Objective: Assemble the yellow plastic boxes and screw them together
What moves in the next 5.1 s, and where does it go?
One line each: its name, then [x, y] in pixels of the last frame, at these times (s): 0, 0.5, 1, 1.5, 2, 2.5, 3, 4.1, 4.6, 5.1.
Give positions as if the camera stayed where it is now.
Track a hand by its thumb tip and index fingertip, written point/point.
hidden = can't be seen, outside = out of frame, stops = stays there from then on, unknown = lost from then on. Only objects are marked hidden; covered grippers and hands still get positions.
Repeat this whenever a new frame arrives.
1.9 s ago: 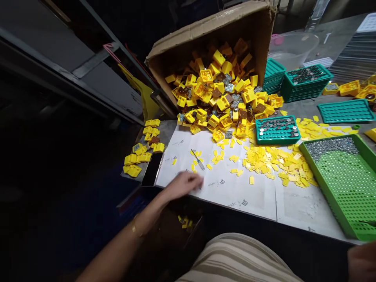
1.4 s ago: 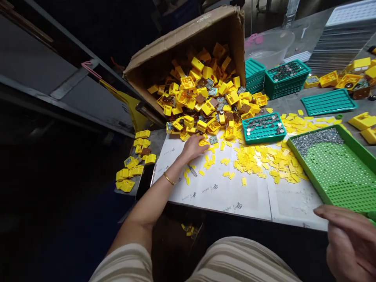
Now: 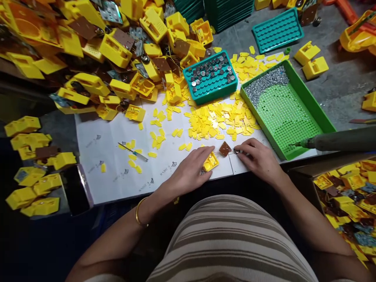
yellow plastic box: [210, 162] [212, 157] [217, 155] [218, 156] [221, 158] [218, 155] [220, 161] [219, 152] [219, 157] [219, 159]
brown circuit board with wired speaker: [225, 149] [221, 143] [222, 140] [229, 145] [231, 143] [227, 142] [231, 145] [224, 161] [219, 169] [217, 171]
left hand: [209, 170]/[215, 149] [222, 167]/[214, 149] [227, 166]/[221, 147] [225, 166]/[224, 147] [225, 169]/[229, 149] [223, 164]/[223, 148] [231, 168]/[226, 155] [215, 153]/[220, 141] [218, 166]/[223, 148] [219, 165]/[223, 150]
right hand: [240, 154]/[233, 149] [230, 160]/[230, 156] [225, 159]/[224, 156] [225, 161]/[222, 159] [229, 160]/[228, 164] [230, 163]/[221, 160] [230, 150]/[228, 136] [227, 165]/[222, 162] [229, 172]/[219, 168] [227, 176]/[220, 170]

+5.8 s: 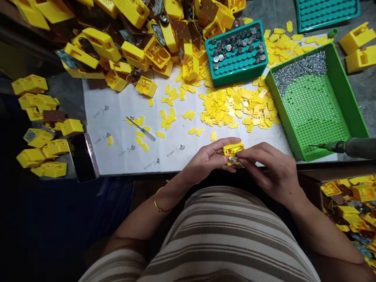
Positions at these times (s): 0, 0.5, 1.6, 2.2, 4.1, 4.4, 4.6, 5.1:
yellow plastic box: [233, 150] [235, 151] [252, 141] [271, 142] [272, 141] [273, 141] [263, 133] [256, 140]
brown circuit board with wired speaker: [233, 161] [236, 158] [253, 142] [271, 142] [272, 142] [274, 141] [263, 133] hidden
electric screwdriver: [360, 147] [360, 147] outside outside hidden hidden outside outside
left hand: [234, 158]/[241, 142] [239, 165]/[241, 142] [258, 143]/[253, 134] [280, 142]/[272, 138] [277, 143]/[277, 143] [276, 143]/[277, 139] [259, 124]/[267, 128] [248, 142]/[262, 127]
right hand: [244, 163]/[236, 158] [244, 159]/[236, 155] [364, 144]/[375, 117] outside unknown

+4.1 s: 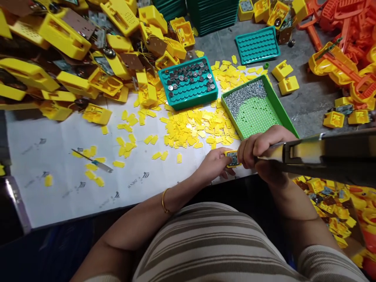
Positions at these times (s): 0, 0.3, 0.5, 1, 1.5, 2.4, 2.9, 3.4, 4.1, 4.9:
yellow plastic box: [232, 159] [234, 158] [223, 153] [214, 163] [192, 151] [171, 138] [163, 130] [168, 135] [169, 132] [166, 134]
brown circuit board with wired speaker: [233, 159] [234, 158] [223, 153] hidden hidden hidden hidden hidden hidden hidden
electric screwdriver: hidden hidden [341, 144] [316, 151] stops
left hand: [237, 160]/[237, 160] [236, 160]/[237, 156] [218, 145]/[227, 147] [205, 167]/[219, 149] [188, 161]/[201, 138] [176, 139]/[174, 129] [163, 129]/[166, 122] [167, 131]/[175, 125] [165, 128]/[171, 121] [165, 129]/[173, 122]

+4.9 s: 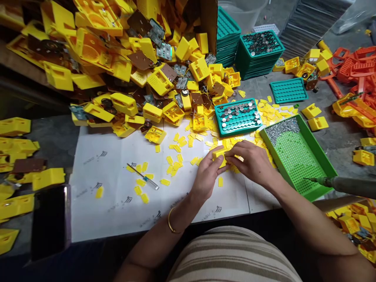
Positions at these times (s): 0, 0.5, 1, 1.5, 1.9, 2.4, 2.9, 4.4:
yellow plastic box: [220, 158] [224, 158] [222, 154] [230, 167] [229, 186] [231, 185] [235, 188] [234, 191]
left hand: [223, 154]/[225, 148] [229, 160]/[230, 149] [218, 150]/[224, 142] [230, 170]/[228, 154] [227, 187]/[226, 171] [232, 189]/[224, 174] [237, 195]/[227, 177] [235, 196]/[227, 180]
right hand: [227, 157]/[226, 159] [229, 160]/[233, 154] [235, 155]/[233, 150] [237, 175]/[232, 167] [235, 192]/[232, 188] [238, 190]/[234, 182] [242, 191]/[240, 186] [243, 192]/[238, 190]

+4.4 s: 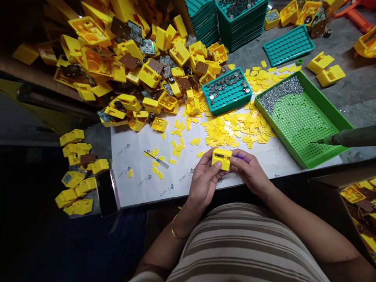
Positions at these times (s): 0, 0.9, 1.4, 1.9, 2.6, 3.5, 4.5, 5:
yellow plastic box: [222, 159] [222, 160] [225, 163] [221, 161] [223, 162] [223, 165] [226, 165] [223, 167]
left hand: [221, 162]/[217, 151] [224, 162]/[217, 154] [227, 169]/[218, 157] [224, 164]/[215, 154] [222, 164]/[219, 155] [227, 167]/[218, 156] [230, 167]/[221, 153] [234, 176]/[222, 157]
right hand: [229, 158]/[227, 159] [231, 158]/[227, 160] [230, 161]/[226, 161] [231, 158]/[227, 158] [232, 160]/[228, 157] [229, 175]/[230, 164] [226, 173]/[227, 158] [224, 177]/[223, 157]

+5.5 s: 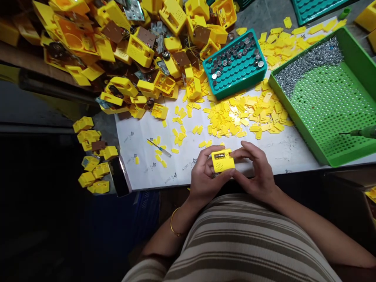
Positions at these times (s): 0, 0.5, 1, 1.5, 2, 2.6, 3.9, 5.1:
yellow plastic box: [223, 161] [224, 158] [223, 157] [222, 157] [221, 161] [220, 162] [218, 158] [204, 165]
left hand: [237, 173]/[221, 151] [235, 171]/[224, 149] [235, 170]/[221, 149] [232, 169]/[220, 150] [230, 173]/[222, 164] [227, 166]/[221, 142] [223, 162]/[218, 144] [202, 170]/[200, 152]
right hand: [231, 172]/[244, 143] [231, 169]/[236, 144] [230, 168]/[233, 153] [231, 169]/[230, 155] [229, 164]/[225, 157] [229, 159]/[225, 151] [226, 163]/[226, 154] [213, 158]/[207, 152]

